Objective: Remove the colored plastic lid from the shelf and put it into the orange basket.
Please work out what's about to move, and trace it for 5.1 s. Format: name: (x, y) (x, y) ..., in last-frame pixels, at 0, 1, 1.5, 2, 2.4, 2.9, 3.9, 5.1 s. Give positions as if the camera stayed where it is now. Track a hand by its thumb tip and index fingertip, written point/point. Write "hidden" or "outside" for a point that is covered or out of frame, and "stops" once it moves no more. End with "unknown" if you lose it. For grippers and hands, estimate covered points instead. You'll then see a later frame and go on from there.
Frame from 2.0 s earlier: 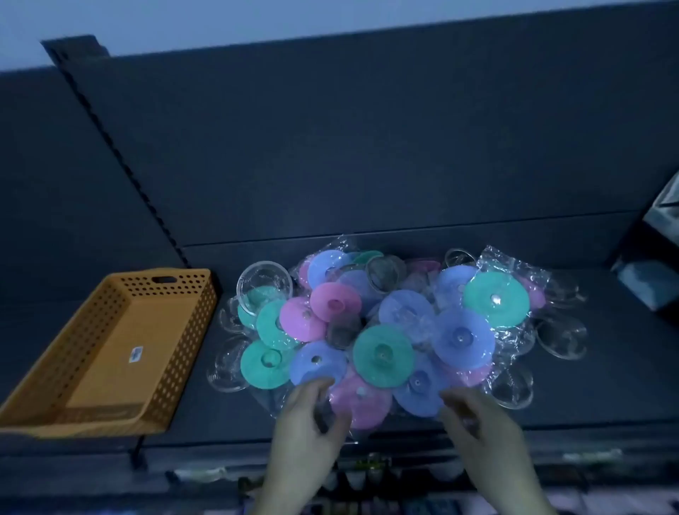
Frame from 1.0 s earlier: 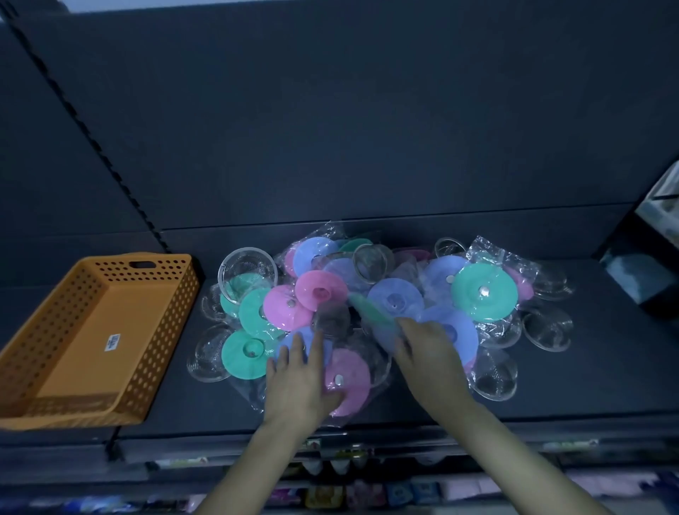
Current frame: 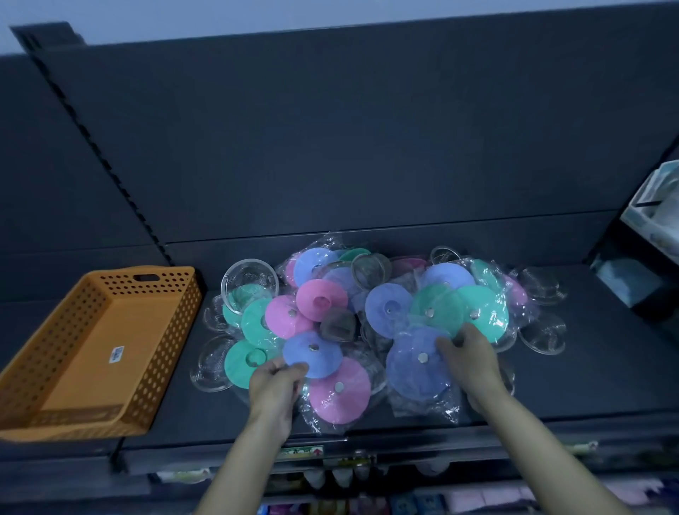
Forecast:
bunch of wrapped blue and green lids: (425, 344) (356, 333) (333, 335) (324, 341) (316, 349) (289, 316) (94, 305) (127, 333)
wrapped green lid: (477, 314) (477, 314) (472, 354) (420, 313) (404, 324) (354, 282) (118, 284) (138, 309)
wrapped blue lid: (312, 355) (352, 379) (337, 386) hidden hidden hidden hidden hidden
left hand: (308, 368)/(299, 360) (366, 335)/(346, 320) (339, 332)/(318, 321) (332, 334)/(308, 333) (326, 343)/(295, 344) (296, 317)/(269, 302) (90, 298)/(82, 290) (130, 328)/(130, 300)
right hand: (443, 338)/(451, 346) (396, 332)/(406, 325) (469, 344)/(475, 343) (412, 296)/(426, 302) (394, 301)/(404, 301) (367, 259)/(369, 238) (159, 261)/(165, 249) (157, 296)/(161, 285)

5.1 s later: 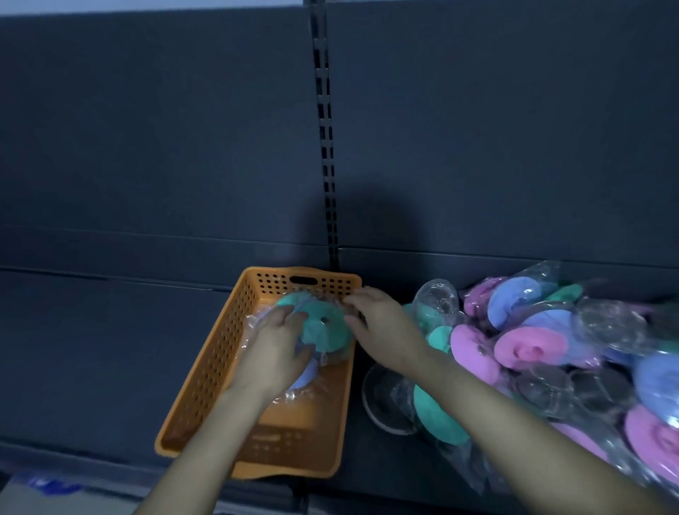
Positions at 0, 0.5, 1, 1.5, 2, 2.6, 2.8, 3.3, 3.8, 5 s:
wrapped green lid: (440, 413) (440, 413) (440, 413) (457, 368) (462, 367) (467, 374) (468, 381) (460, 397) hidden (403, 361)
wrapped green and pink lids: hidden (509, 428) (509, 428) (509, 428) (534, 421) (590, 399) (549, 368) (464, 368) (443, 383) (423, 392)
wrapped pink lid: (474, 354) (474, 354) (474, 354) (474, 354) (474, 354) (474, 354) hidden hidden hidden (471, 374)
left hand: (310, 344)/(305, 309) (464, 420)/(465, 364) (449, 427)/(463, 383) (459, 395)/(449, 376) (480, 395)/(444, 344) (455, 345)/(429, 333) (450, 353)/(447, 360) (419, 334)/(457, 351) (444, 380)/(431, 363) (397, 372)/(395, 347)
right hand: (347, 313)/(344, 298) (495, 410)/(488, 392) (531, 497)/(511, 427) (542, 506)/(541, 440) (612, 507)/(599, 465) (646, 362)/(610, 345) (603, 356)/(591, 330) (494, 355)/(478, 348) (489, 375)/(479, 351) (462, 414)/(473, 362)

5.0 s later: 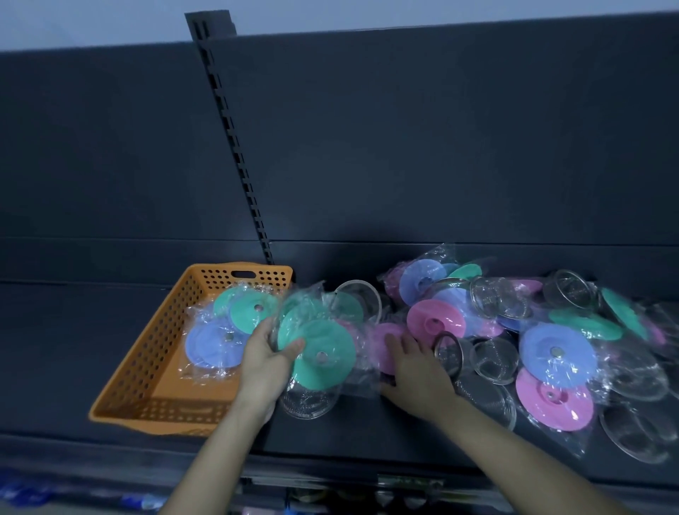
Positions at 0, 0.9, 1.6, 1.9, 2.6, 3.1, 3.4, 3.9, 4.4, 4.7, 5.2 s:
wrapped green lid: (302, 327) (217, 298) (168, 351) (181, 345) (185, 358) stops
wrapped green and pink lids: (324, 355) (248, 324) (183, 387) (198, 387) (205, 397) stops
wrapped pink lid: (388, 347) (328, 293) (244, 307) (228, 312) (232, 358) stops
wrapped pink and blue lids: (436, 322) (436, 322) (436, 322) (436, 322) (436, 322) (436, 322) (436, 322) (434, 346) (449, 335) (446, 343) (436, 331)
left hand: (304, 340)/(297, 317) (224, 317)/(210, 298) (166, 377)/(156, 328) (201, 382)/(170, 317) (216, 373)/(189, 320) (328, 335)/(323, 296) (397, 331)/(392, 298) (444, 345)/(420, 315) (453, 329)/(449, 299) (451, 340)/(447, 295) (448, 329)/(431, 308)
right hand: (375, 380)/(390, 336) (327, 292)/(322, 277) (244, 310)/(228, 293) (227, 314)/(212, 291) (241, 347)/(248, 349) (387, 328)/(386, 334) (457, 319)/(444, 300) (487, 350)/(472, 330) (534, 345)/(527, 310) (530, 377)/(545, 323) (535, 386)/(539, 327)

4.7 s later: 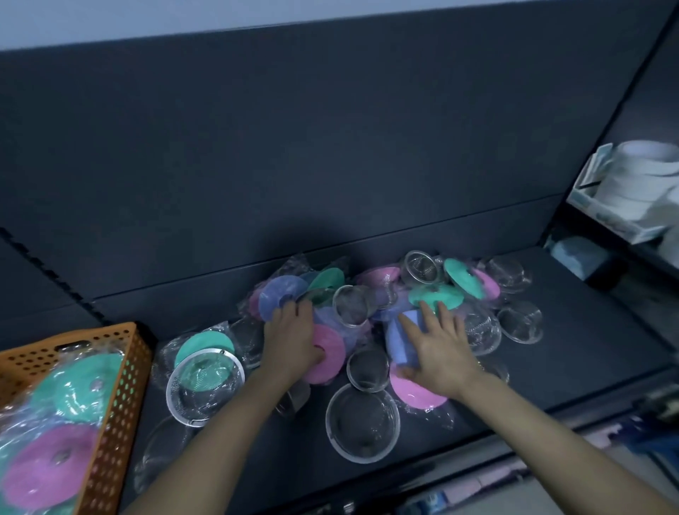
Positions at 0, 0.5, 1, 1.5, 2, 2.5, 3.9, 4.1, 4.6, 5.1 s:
wrapped pink and blue lids: (321, 353) (305, 346) (301, 360) (298, 373) (287, 363) (231, 346) (30, 418) (24, 420) (26, 429) (26, 429)
wrapped blue and pink lids: (411, 353) (411, 353) (402, 361) (396, 357) (387, 313) (330, 303) (100, 349) (63, 350) (70, 389) (79, 386)
left hand: (321, 351)/(309, 305) (310, 343)/(289, 327) (294, 336)/(289, 336) (301, 370)/(294, 320) (278, 341)/(277, 330) (210, 334)/(213, 323) (49, 407)/(42, 376) (31, 400)/(29, 396) outside (165, 342)/(176, 323)
right hand: (393, 364)/(399, 308) (400, 370)/(394, 313) (440, 371)/(444, 367) (400, 351)/(411, 362) (394, 320)/(411, 311) (337, 311)/(348, 303) (107, 352)/(118, 348) (70, 343)/(72, 341) (76, 405)/(69, 386) (269, 315)/(261, 293)

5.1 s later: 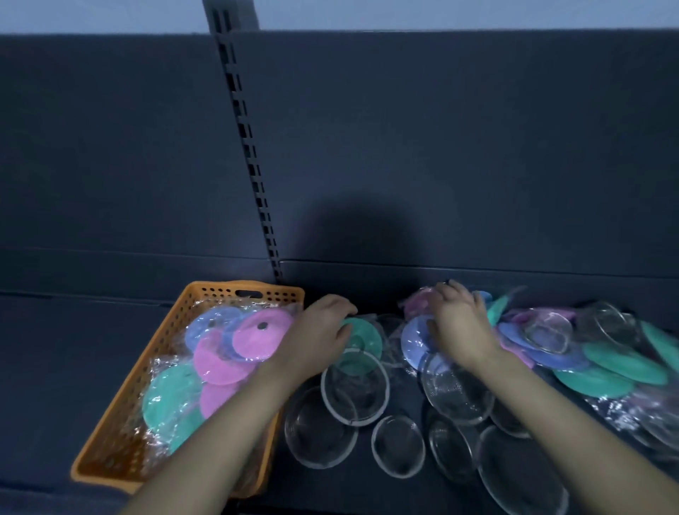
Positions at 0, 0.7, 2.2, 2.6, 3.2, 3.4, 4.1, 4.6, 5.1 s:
bunch of green, blue and pink lids: (358, 344) (372, 327) (426, 338) (431, 325) (467, 311) (451, 310) (223, 359) (150, 409) (168, 405)
bunch of green and blue lids: (494, 310) hidden (517, 296) (539, 317) (559, 338) (538, 333) (341, 339) (235, 383) (224, 415)
left hand: (346, 320)/(354, 305) (370, 307)/(368, 307) (419, 322)/(412, 305) (415, 306)/(410, 308) (444, 292)/(434, 298) (423, 288)/(415, 300) (192, 336)/(181, 354) (131, 388)/(108, 362) (188, 389)/(158, 353)
right hand: (434, 324)/(426, 299) (482, 350)/(477, 295) (536, 292)/(531, 284) (561, 311)/(560, 306) (588, 327)/(582, 338) (567, 319)/(566, 334) (365, 314)/(360, 325) (257, 350)/(252, 345) (240, 380)/(271, 327)

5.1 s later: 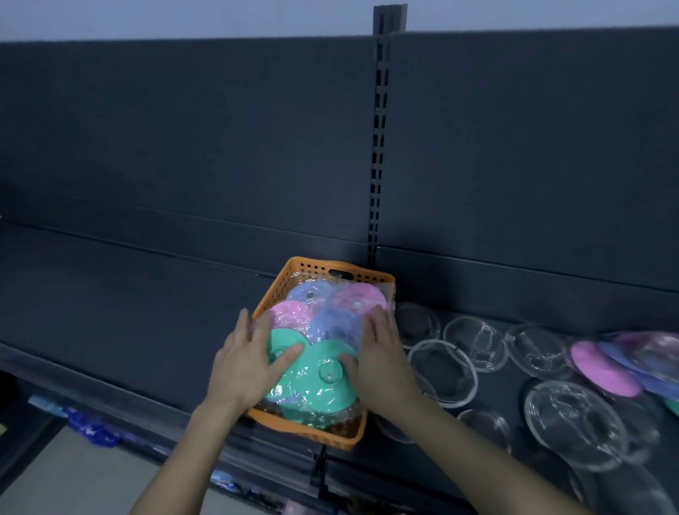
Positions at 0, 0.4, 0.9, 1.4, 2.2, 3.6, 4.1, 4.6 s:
bunch of green, blue and pink lids: (284, 353) (354, 377) (354, 377) (354, 377) hidden hidden hidden hidden
bunch of green and blue lids: (327, 372) (405, 390) stops
wrapped pink lid: (605, 368) (605, 368) (605, 368) (605, 368) (605, 368) (613, 382) (633, 335) outside
orange perforated basket: (321, 353) (338, 356) (381, 365) (357, 348) stops
left hand: (299, 343)/(272, 310) (333, 352)/(299, 323) (378, 368)/(343, 330) (508, 367)/(480, 324) (635, 376)/(608, 345) (611, 367)/(594, 384) (625, 316)/(624, 329) outside
right hand: (341, 345)/(369, 303) (373, 351)/(400, 314) (419, 367)/(440, 325) (547, 377)/(548, 352) outside outside outside outside

